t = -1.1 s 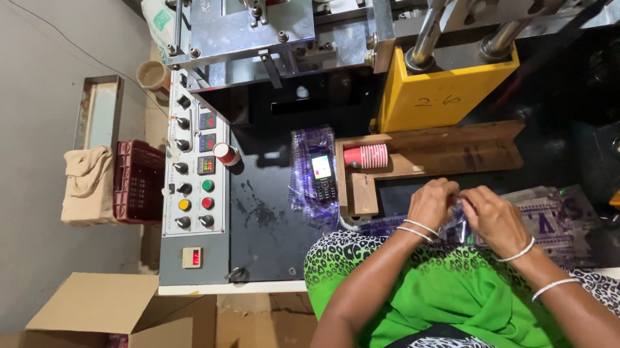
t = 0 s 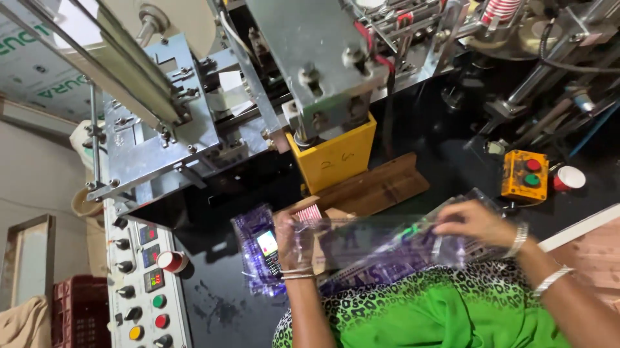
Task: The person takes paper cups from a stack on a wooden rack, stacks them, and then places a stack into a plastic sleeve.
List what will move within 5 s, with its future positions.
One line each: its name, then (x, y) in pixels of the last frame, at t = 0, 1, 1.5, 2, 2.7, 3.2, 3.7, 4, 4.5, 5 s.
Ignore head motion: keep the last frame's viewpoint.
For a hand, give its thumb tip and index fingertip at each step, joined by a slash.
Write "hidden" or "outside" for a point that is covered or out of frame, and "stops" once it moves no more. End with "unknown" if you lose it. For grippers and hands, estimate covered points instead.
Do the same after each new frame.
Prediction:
clear plastic sleeve with purple print: (378, 242) (425, 240) (415, 231) (421, 239) (416, 250) (404, 244) (408, 239) (406, 240) (407, 246) (395, 308)
long stack of red paper cups: (501, 10) (501, 10) outside (439, 64) (379, 176) (355, 191) (355, 191) (356, 192) (354, 197) (354, 197)
small stack of a few red paper cups: hidden hidden hidden hidden hidden hidden hidden hidden (432, 193) (446, 197)
left hand: (290, 225)/(293, 226) (370, 219)/(364, 221) (366, 214)/(361, 218) (371, 218)/(369, 221) (382, 247)/(380, 248) (367, 228)/(365, 226) (375, 214)/(375, 207) (377, 208)/(384, 197) (365, 250)/(359, 253) outside/(378, 343)
right hand: (436, 233)/(436, 232) (463, 49)/(506, 10) outside outside (355, 211)/(354, 215) (405, 194)/(406, 175) (399, 185)/(399, 177) (393, 188)/(396, 182) (427, 200)/(432, 197) (422, 202)/(429, 201)

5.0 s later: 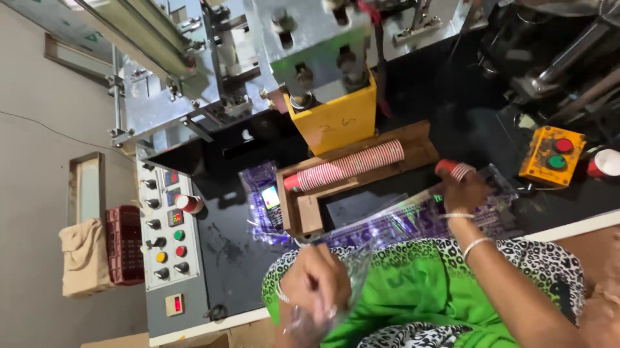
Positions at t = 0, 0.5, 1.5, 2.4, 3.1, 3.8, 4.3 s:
clear plastic sleeve with purple print: (347, 280) (342, 177) (369, 221) (423, 182) (442, 266) outside (487, 339)
long stack of red paper cups: (349, 165) (348, 166) (438, 304) (448, 292) (469, 334) hidden outside
short stack of red paper cups: (301, 181) (293, 185) (410, 217) (432, 210) hidden hidden hidden
small stack of a few red paper cups: (454, 170) (326, 206) stops
left hand: (313, 314)/(326, 308) (314, 191)/(299, 189) (374, 186)/(364, 182) (440, 236)/(442, 231) (457, 284)/(443, 278) outside (437, 320)/(445, 323)
right hand: (433, 172)/(441, 172) (385, 162)/(386, 137) (424, 220)/(402, 200) (437, 208)/(440, 193) (492, 313)/(484, 300) outside (579, 309)/(587, 309)

